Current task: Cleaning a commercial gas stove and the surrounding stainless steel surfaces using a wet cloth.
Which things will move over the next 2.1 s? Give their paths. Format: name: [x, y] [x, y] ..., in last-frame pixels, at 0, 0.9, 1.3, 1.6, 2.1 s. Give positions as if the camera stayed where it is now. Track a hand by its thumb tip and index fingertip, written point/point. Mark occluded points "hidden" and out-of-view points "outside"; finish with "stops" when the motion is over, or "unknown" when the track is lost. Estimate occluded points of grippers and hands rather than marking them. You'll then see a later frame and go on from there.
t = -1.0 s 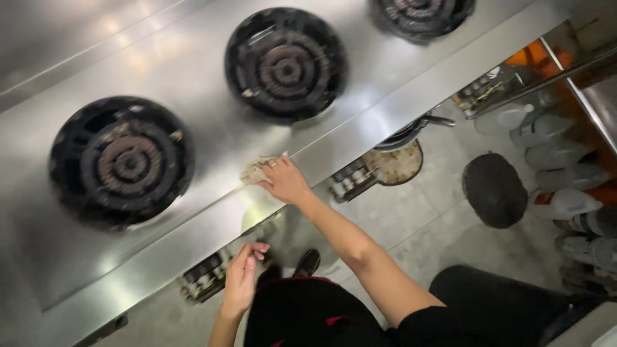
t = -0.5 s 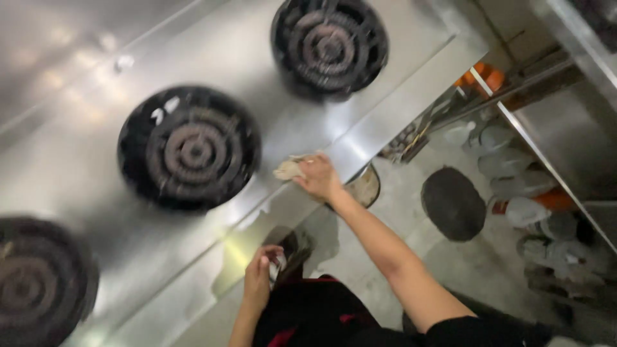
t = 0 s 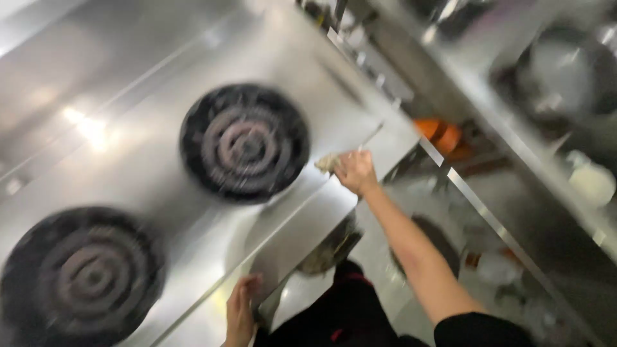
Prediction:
beige cleaning cloth: [332, 163] [394, 125] [385, 129] [344, 87] [270, 20]
left hand: [246, 279]/[260, 274] [298, 236]/[312, 233] [307, 217]/[319, 217] [311, 208]/[324, 207] [334, 267]/[341, 260]
right hand: [335, 168]/[340, 159] [395, 128]/[403, 117] [371, 129]/[388, 107] [332, 92]/[333, 57] [263, 31]/outside

